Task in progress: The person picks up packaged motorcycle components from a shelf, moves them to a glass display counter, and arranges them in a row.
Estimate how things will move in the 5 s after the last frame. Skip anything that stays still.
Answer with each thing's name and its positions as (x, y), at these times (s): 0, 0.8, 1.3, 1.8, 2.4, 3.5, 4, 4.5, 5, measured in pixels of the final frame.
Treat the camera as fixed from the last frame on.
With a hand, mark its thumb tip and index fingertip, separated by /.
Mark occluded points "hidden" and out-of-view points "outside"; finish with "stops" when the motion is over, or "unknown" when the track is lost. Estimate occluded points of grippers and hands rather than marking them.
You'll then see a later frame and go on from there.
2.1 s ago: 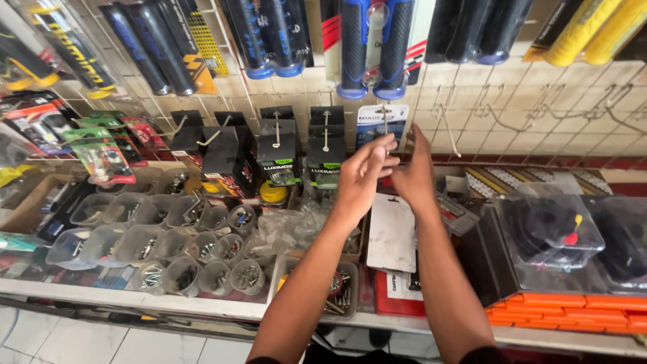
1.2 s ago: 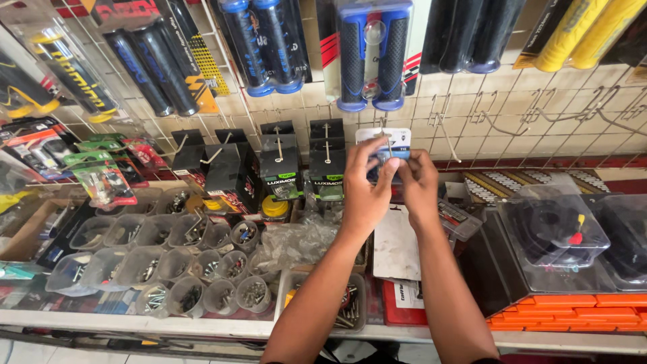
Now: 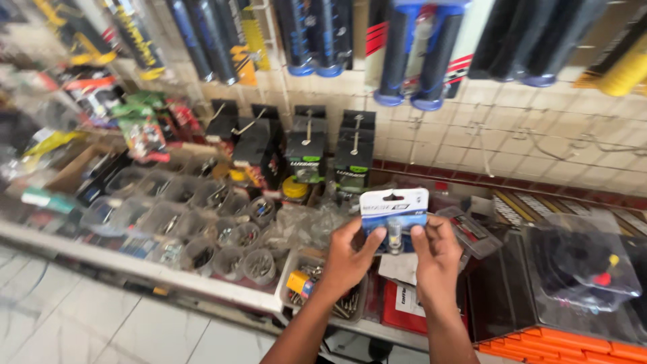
blue and white Neolux LED bulb pack: (394, 220) (331, 311) outside outside outside hidden hidden hidden hidden
left hand: (383, 231)/(385, 222) (331, 331)/(337, 328) outside outside outside unknown
right hand: (414, 228)/(414, 221) (351, 311)/(344, 293) outside outside outside unknown

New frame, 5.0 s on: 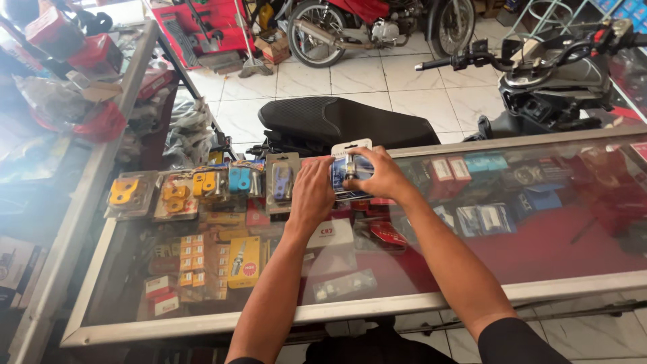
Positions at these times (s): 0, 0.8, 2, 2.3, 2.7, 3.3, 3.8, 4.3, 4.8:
left hand: (327, 175)/(331, 158) (339, 176)/(336, 164) (342, 175)/(336, 160) (344, 174)/(336, 156) (350, 183)/(343, 160) (413, 262)/(422, 229) outside/(509, 347) outside outside
right hand: (345, 187)/(349, 151) (343, 189)/(349, 155) (346, 186)/(351, 151) (355, 181)/(363, 146) (371, 185)/(382, 154) (417, 265)/(432, 237) outside/(529, 363) outside outside

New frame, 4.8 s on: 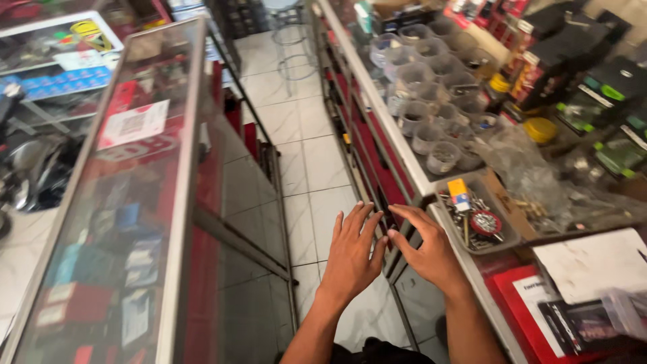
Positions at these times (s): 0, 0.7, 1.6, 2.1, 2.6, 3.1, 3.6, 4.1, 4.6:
black and green Luximos box: (629, 144) (629, 144) (629, 144) (629, 144) (629, 144) (629, 144) (609, 136) (609, 150) (584, 153)
left hand: (385, 240)/(379, 213) (453, 205)/(461, 176) (472, 202)/(487, 176) (533, 161)/(551, 136) (569, 122)/(584, 84) (589, 49)/(601, 26) (613, 52)/(605, 46) (627, 48)/(617, 54) (618, 46)/(615, 64)
right hand: (393, 232)/(393, 207) (470, 206)/(481, 183) (490, 218)/(511, 201) (545, 175)/(570, 158) (556, 159)/(586, 141) (575, 105)/(633, 85) (574, 107)/(641, 91) (574, 106)/(633, 90) (553, 103)/(617, 85)

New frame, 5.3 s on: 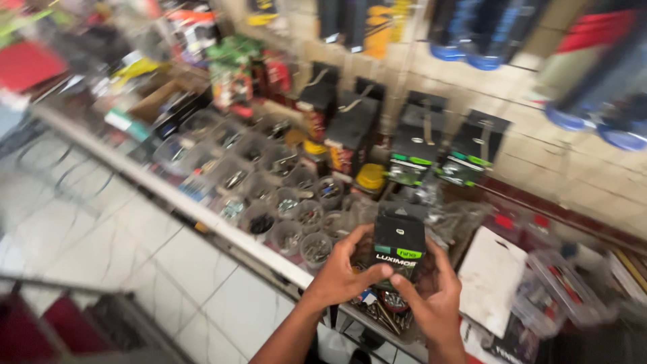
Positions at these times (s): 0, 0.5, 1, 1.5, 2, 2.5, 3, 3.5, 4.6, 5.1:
black and green Luximos box: (397, 249) (336, 295) outside outside outside outside outside hidden hidden hidden
left hand: (390, 270)/(386, 231) (337, 358)/(311, 297) outside outside outside outside unknown
right hand: (395, 275)/(417, 235) (346, 338)/(348, 284) outside outside outside outside outside unknown

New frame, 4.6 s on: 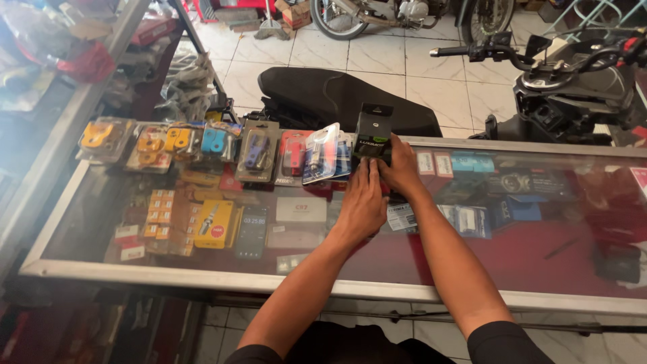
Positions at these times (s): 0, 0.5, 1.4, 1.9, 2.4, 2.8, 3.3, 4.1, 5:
left hand: (386, 201)/(372, 161) (386, 201)/(374, 162) (386, 203)/(376, 164) (384, 204)/(374, 165) (390, 214)/(387, 175) (422, 242)/(428, 203) (445, 341)/(474, 316) outside unknown
right hand: (376, 160)/(387, 132) (375, 159)/(388, 132) (374, 159)/(386, 130) (379, 164)/(393, 132) (407, 200)/(417, 172) (446, 253)/(456, 233) (461, 354)/(485, 341) outside unknown

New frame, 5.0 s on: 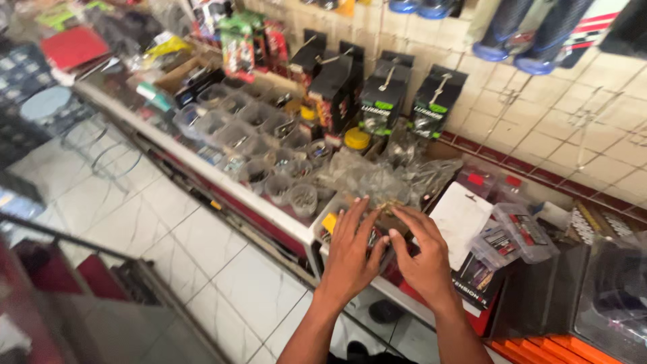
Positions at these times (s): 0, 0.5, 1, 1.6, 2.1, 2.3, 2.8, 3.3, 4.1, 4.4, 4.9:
black and green Luximos box: (434, 105) (434, 105) (429, 118) (434, 137) (419, 169) (420, 168) (414, 161) (382, 193) (235, 267) (184, 319) outside
left hand: (385, 239)/(377, 208) (391, 140)/(388, 105) (403, 98)/(402, 87) (418, 107)/(408, 70) (410, 120)/(418, 103) (413, 121)/(421, 103) (410, 116)/(417, 90) (364, 212)/(358, 175) (201, 341)/(175, 295) outside outside
right hand: (392, 230)/(395, 207) (405, 167)/(415, 146) (404, 122)/(433, 96) (412, 146)/(435, 118) (391, 176)/(420, 145) (389, 175)/(420, 144) (388, 174)/(421, 141) (370, 212)/(387, 180) (215, 321)/(209, 275) outside/(138, 346) outside

